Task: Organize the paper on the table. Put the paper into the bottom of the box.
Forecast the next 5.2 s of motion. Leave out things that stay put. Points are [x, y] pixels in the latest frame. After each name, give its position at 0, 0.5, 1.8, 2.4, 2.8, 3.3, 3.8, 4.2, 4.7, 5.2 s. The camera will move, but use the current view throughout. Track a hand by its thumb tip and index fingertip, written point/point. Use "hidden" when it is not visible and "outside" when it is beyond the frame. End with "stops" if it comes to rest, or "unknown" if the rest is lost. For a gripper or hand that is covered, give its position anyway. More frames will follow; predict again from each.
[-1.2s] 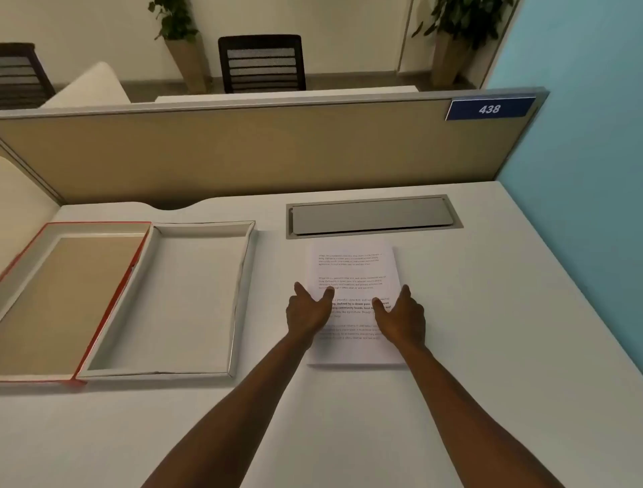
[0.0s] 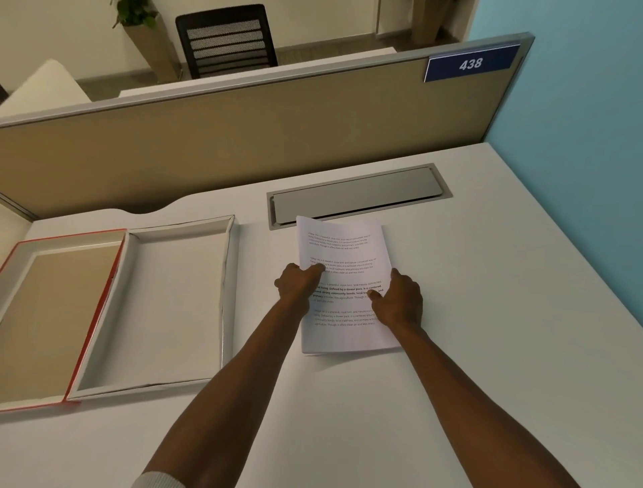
stack of printed white paper: [347, 287] [346, 286] [343, 261] [330, 273] [185, 307] [108, 310] [128, 306] [128, 311] [121, 312] [82, 338]
left hand: [324, 265]/[308, 272] [324, 259]/[312, 264] [310, 279]/[302, 260] [286, 294]/[284, 269] [161, 304]/[158, 291] [105, 299]/[105, 293] [130, 306]/[124, 296] [136, 317]/[113, 290] [134, 316]/[127, 294] outside
right hand: [368, 292]/[390, 278] [369, 290]/[392, 274] [373, 266]/[385, 248] [368, 293]/[382, 271] [253, 293]/[272, 266] [171, 293]/[198, 275] [180, 297]/[205, 283] [181, 311]/[203, 273] [168, 336]/[184, 318] [58, 397]/[70, 359]

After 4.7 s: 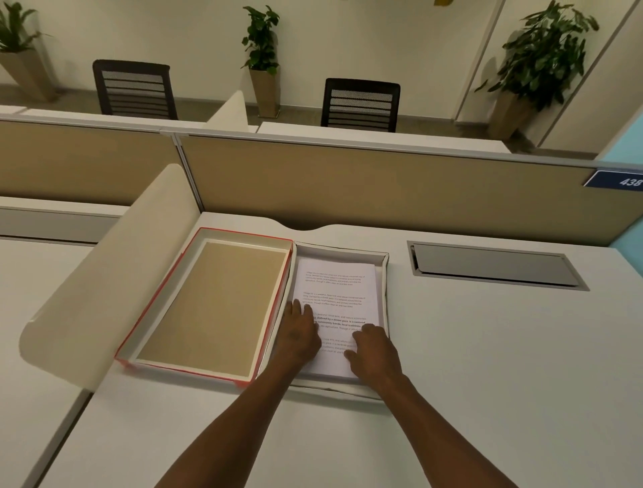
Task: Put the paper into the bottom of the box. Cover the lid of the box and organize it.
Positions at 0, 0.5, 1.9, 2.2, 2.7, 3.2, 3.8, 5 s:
stack of printed white paper: [337, 317] [330, 331] [330, 331] [330, 331] [330, 331] hidden hidden hidden
orange-edged box lid: [213, 304] [213, 304] [265, 265] [295, 266] [313, 290] [334, 309] [335, 314] [336, 316]
left hand: [315, 321]/[306, 299] [197, 348]/[171, 334] [258, 338]/[219, 305] [303, 354]/[272, 309] [263, 320]/[261, 328] [282, 332]/[268, 313] [286, 344]/[268, 317] [292, 311]/[275, 288]
right hand: [344, 349]/[352, 336] [271, 377]/[275, 345] [284, 278]/[291, 273] [303, 279]/[308, 270] [364, 306]/[368, 292] [390, 345]/[390, 338] [386, 362]/[392, 349] [377, 311]/[387, 291]

